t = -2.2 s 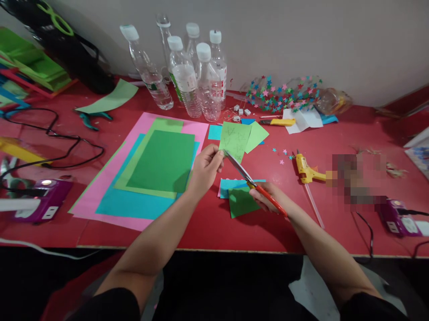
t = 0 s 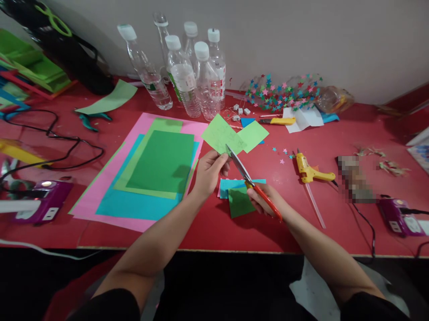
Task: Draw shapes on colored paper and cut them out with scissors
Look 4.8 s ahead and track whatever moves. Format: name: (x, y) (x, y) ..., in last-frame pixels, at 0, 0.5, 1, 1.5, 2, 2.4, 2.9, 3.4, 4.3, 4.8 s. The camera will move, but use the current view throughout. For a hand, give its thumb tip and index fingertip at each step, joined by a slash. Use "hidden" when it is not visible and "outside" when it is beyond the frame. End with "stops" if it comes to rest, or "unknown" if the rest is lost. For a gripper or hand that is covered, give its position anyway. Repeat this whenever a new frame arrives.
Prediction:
light green paper with drawn shapes: (223, 136) (222, 133) (226, 134) (235, 140) (235, 141) (238, 145) (239, 154) stops
left hand: (227, 154)/(228, 162) (216, 147)/(215, 156) (218, 147)/(215, 158) (222, 150)/(218, 157) (223, 151)/(220, 157) (226, 151)/(225, 156) (223, 151)/(220, 154) (222, 151)/(221, 156) stops

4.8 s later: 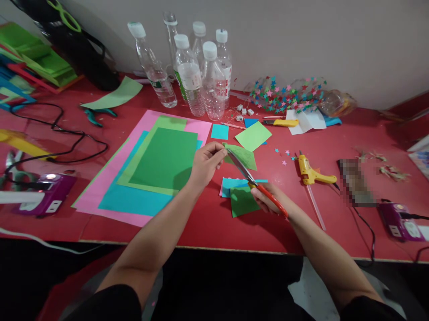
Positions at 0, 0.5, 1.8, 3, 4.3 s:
light green paper with drawn shapes: (241, 156) (241, 157) (244, 150) (242, 143) (238, 142)

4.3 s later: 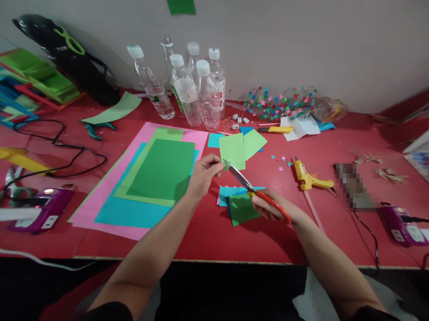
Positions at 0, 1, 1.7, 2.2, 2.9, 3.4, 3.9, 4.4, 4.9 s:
light green paper with drawn shapes: (233, 151) (210, 151) stops
left hand: (224, 164)/(221, 169) (218, 158)/(217, 157) (225, 162)/(223, 160) stops

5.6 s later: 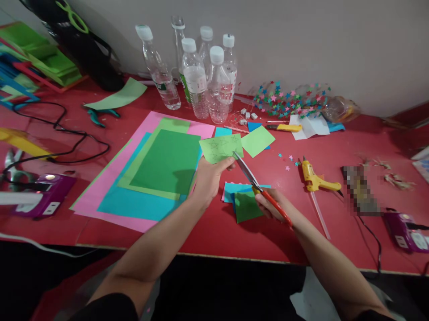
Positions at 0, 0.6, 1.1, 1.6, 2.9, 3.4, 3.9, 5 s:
red-handled scissors: (258, 187) (258, 187) (269, 182) (271, 185) (277, 175) (273, 174) (264, 188) (257, 187)
light green paper with drawn shapes: (221, 148) (222, 148) (230, 151) (233, 163) (255, 179) (254, 178) (234, 160) (247, 158)
left hand: (234, 158)/(230, 155) (234, 158)/(230, 154) (231, 156)/(224, 147) (237, 162)/(236, 154) (249, 170)/(245, 169) (249, 172)/(248, 172) (228, 151)/(226, 152) (234, 158)/(228, 154)
right hand: (253, 194)/(263, 205) (253, 194)/(264, 205) (267, 191)/(277, 200) (268, 194)/(278, 202) (263, 189)/(270, 192) (261, 187)/(269, 193) (264, 198)/(264, 206) (256, 191)/(254, 209)

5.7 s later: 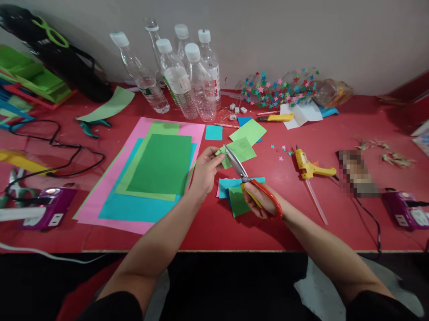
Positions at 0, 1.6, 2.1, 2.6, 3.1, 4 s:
light green paper with drawn shapes: (238, 152) (233, 180) stops
small green paper star: hidden (249, 173) (228, 154) stops
left hand: (225, 154)/(220, 154) (249, 174)/(247, 177) (228, 158)/(224, 158) (223, 155)/(221, 159) stops

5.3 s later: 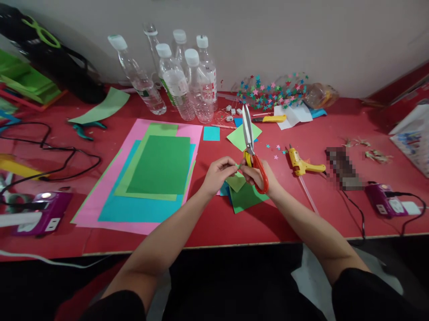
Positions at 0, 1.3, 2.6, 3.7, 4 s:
red-handled scissors: (251, 152) (247, 165) (248, 162) (250, 163) (254, 155)
light green paper with drawn shapes: (236, 181) (236, 181) (245, 190) (239, 190) (241, 192)
small green paper star: (239, 167) (229, 161) hidden hidden (241, 156)
left hand: (239, 167)/(234, 170) (228, 160)/(230, 162) (242, 180)/(242, 176) (223, 176)/(221, 171) (233, 189)/(233, 181)
right hand: (239, 167)/(242, 168) (247, 173)/(247, 173) (251, 170)/(252, 167) (250, 169)/(253, 168) (254, 165)/(258, 164)

